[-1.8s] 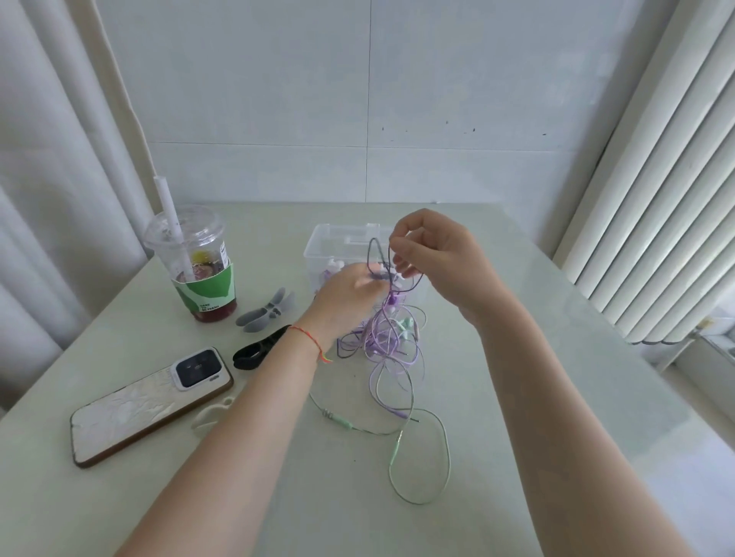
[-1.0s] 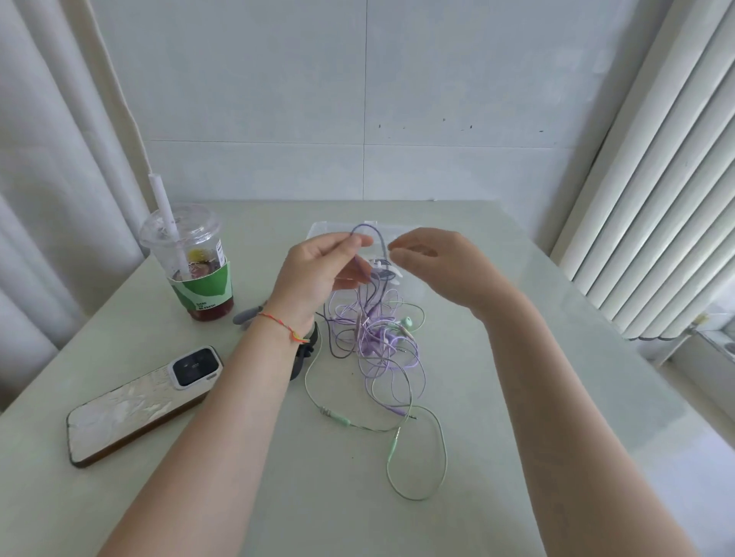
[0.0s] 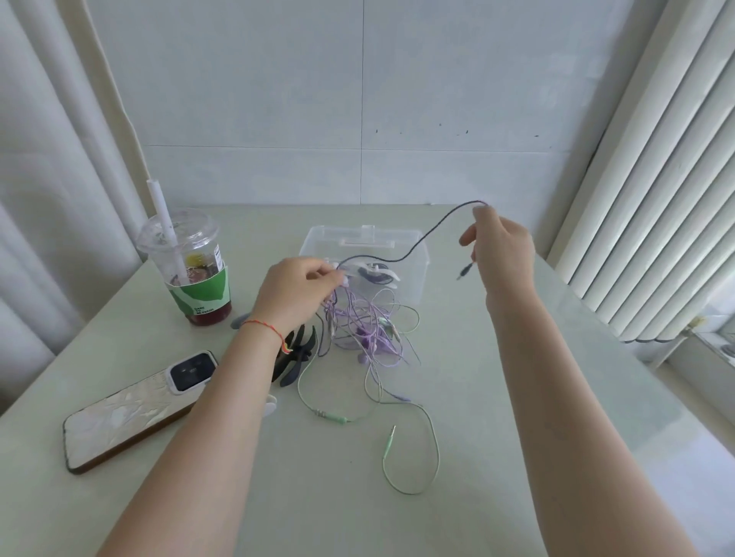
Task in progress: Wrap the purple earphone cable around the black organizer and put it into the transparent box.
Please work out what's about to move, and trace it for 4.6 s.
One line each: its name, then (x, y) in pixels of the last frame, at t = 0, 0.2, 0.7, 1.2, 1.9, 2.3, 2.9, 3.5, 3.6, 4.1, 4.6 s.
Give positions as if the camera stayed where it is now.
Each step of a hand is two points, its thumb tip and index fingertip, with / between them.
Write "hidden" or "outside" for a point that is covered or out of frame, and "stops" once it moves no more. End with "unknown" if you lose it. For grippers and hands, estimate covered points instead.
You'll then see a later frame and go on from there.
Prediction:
dark purple earphones: (396, 258) (391, 267) (377, 299) (384, 282) (407, 275) (379, 298) (415, 231) (438, 249) (437, 285) (433, 334) (433, 283)
tangle of lavender and green earphones: (366, 333) (367, 330) (379, 337) (382, 333) (369, 341) (379, 344) (371, 343) (378, 348) (377, 346) (376, 345) (375, 334)
left hand: (344, 270)/(344, 285) (353, 267)/(351, 272) (381, 269)/(373, 272) (347, 247)/(354, 244) (339, 273)/(346, 273) (370, 269)/(369, 277) (329, 280)/(331, 277) (377, 308)/(375, 316) (370, 306)/(370, 314) (383, 283)/(380, 290) (355, 281)/(354, 291)
right hand: (480, 219)/(464, 243) (453, 255)/(446, 262) (384, 275)/(371, 278) (417, 247)/(400, 252) (472, 228)/(468, 215) (382, 284)/(376, 279) (449, 215)/(434, 216) (483, 222)/(462, 210) (483, 232)/(464, 211) (385, 279)/(390, 297) (437, 209)/(432, 236)

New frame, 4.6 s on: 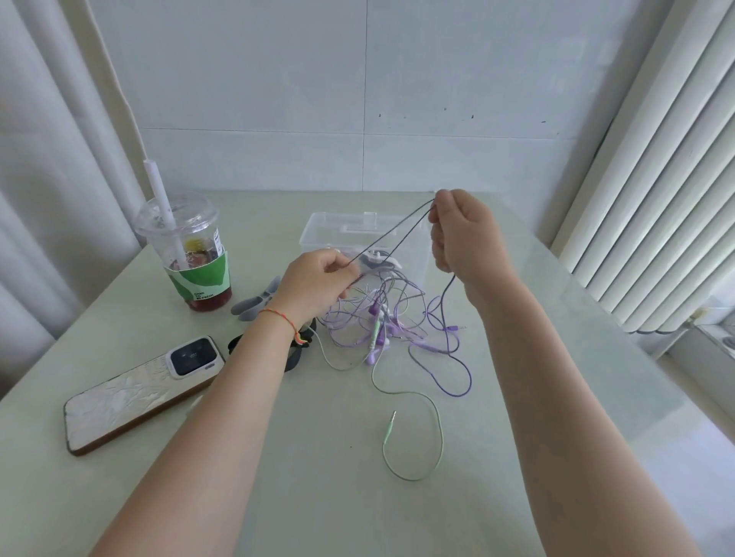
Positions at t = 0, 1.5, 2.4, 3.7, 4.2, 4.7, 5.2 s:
dark purple earphones: (436, 270) (436, 271) (428, 270) (427, 318) (428, 316) (428, 295) (430, 295)
left hand: (357, 268)/(356, 277) (344, 280)/(350, 263) (405, 275)/(406, 271) (385, 274)/(392, 281) (369, 295)/(382, 286) (356, 288)/(351, 286) (385, 317)/(394, 290)
right hand: (442, 194)/(436, 221) (462, 169)/(438, 189) (443, 176)/(425, 196) (403, 242)/(377, 236) (398, 279)/(397, 283) (422, 205)/(425, 212) (412, 212)/(411, 219)

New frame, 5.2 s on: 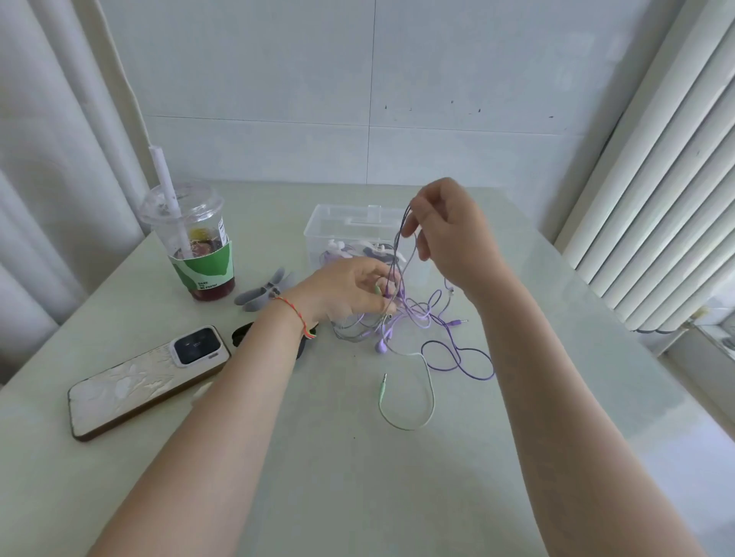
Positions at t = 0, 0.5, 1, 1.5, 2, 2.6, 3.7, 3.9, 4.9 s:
dark purple earphones: (436, 287) (442, 282) (444, 269) (441, 274) (433, 286) (438, 298) (451, 284) (453, 286) (443, 288)
left hand: (390, 309)/(399, 282) (380, 270)/(386, 257) (375, 290)/(388, 283) (397, 280)/(402, 273) (369, 261)/(381, 267) (400, 229)/(406, 255) (386, 317)/(375, 302) (380, 304)/(373, 267) (385, 268)/(393, 270)
right hand: (419, 204)/(419, 210) (431, 193)/(431, 199) (468, 169)/(462, 175) (457, 175)/(452, 183) (428, 194)/(427, 203) (400, 244)/(389, 223) (471, 162)/(453, 184) (472, 164)/(446, 176) (500, 165)/(472, 176)

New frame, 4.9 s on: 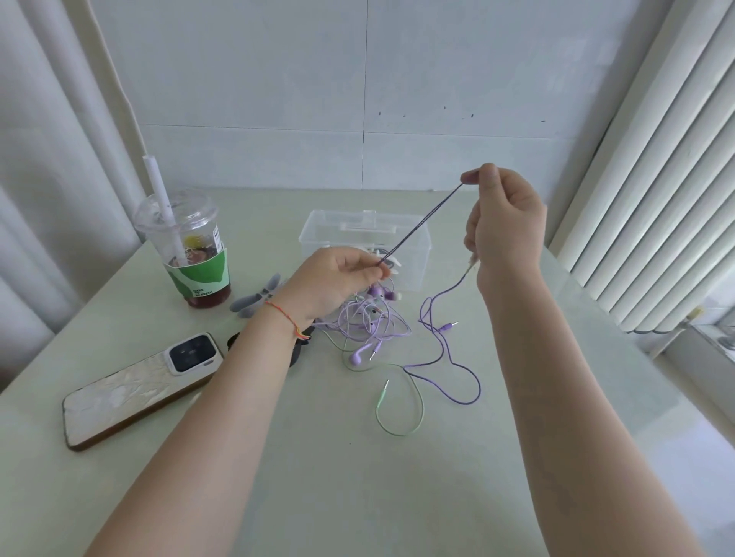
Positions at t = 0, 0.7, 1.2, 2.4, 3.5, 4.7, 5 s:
dark purple earphones: (436, 293) (437, 301) (423, 309) (396, 282) (396, 283) (397, 297) (394, 291)
left hand: (379, 273)/(387, 275) (380, 279)/(384, 290) (383, 264)/(392, 281) (338, 203)/(359, 192) (376, 254)/(391, 270) (358, 235)/(370, 230) (368, 230)/(388, 264)
right hand: (490, 171)/(463, 182) (482, 190)/(460, 202) (400, 243)/(376, 239) (370, 268)/(368, 285) (389, 236)/(395, 243) (362, 287)/(377, 297) (374, 256)/(380, 270)

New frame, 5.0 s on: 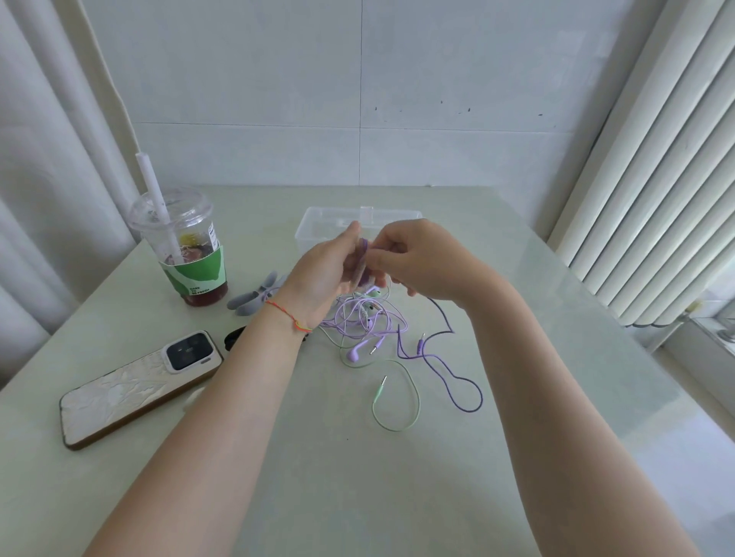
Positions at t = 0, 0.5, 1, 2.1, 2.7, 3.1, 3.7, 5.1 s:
dark purple earphones: (390, 287) (380, 287) (379, 274) (374, 278) (387, 265) (391, 271) (356, 238) (362, 240)
left hand: (363, 226)/(384, 260) (383, 241)/(390, 280) (378, 243)/(405, 252) (371, 231)/(397, 269) (392, 297)/(409, 259) (392, 297)/(419, 268) (368, 243)/(374, 217) (345, 215)/(369, 208)
right hand: (370, 252)/(376, 266) (385, 258)/(387, 258) (400, 232)/(387, 236) (378, 245)/(380, 258) (395, 228)/(397, 237) (399, 241)/(385, 251) (374, 277)/(367, 292) (377, 286)/(367, 301)

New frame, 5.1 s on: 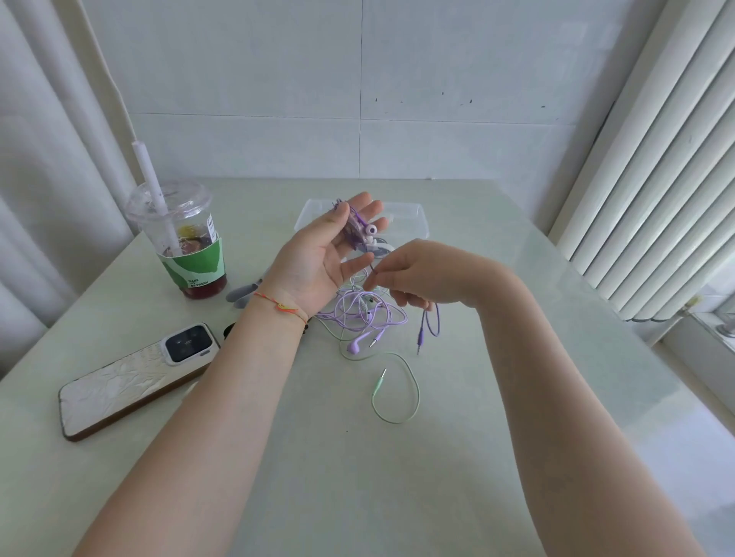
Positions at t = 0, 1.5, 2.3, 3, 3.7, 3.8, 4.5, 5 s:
dark purple earphones: (362, 232) (366, 271) (367, 256) (357, 260) (377, 252) (377, 251) (316, 288) (325, 303)
black cable organizer: (229, 331) (229, 331) (229, 331) (229, 331) (229, 331) (229, 331) (229, 331) (274, 334)
left hand: (345, 206)/(369, 199) (377, 248)/(385, 274) (369, 227)/(367, 245) (357, 240)/(360, 249) (374, 237)/(378, 237) (372, 235)/(376, 233) (314, 264)/(315, 271) (292, 322)/(281, 308)
right hand: (377, 278)/(367, 294) (376, 257)/(386, 278) (388, 233)/(365, 232) (375, 245)/(353, 240) (392, 227)/(373, 225) (386, 227)/(371, 224) (331, 258)/(314, 255) (337, 278)/(324, 276)

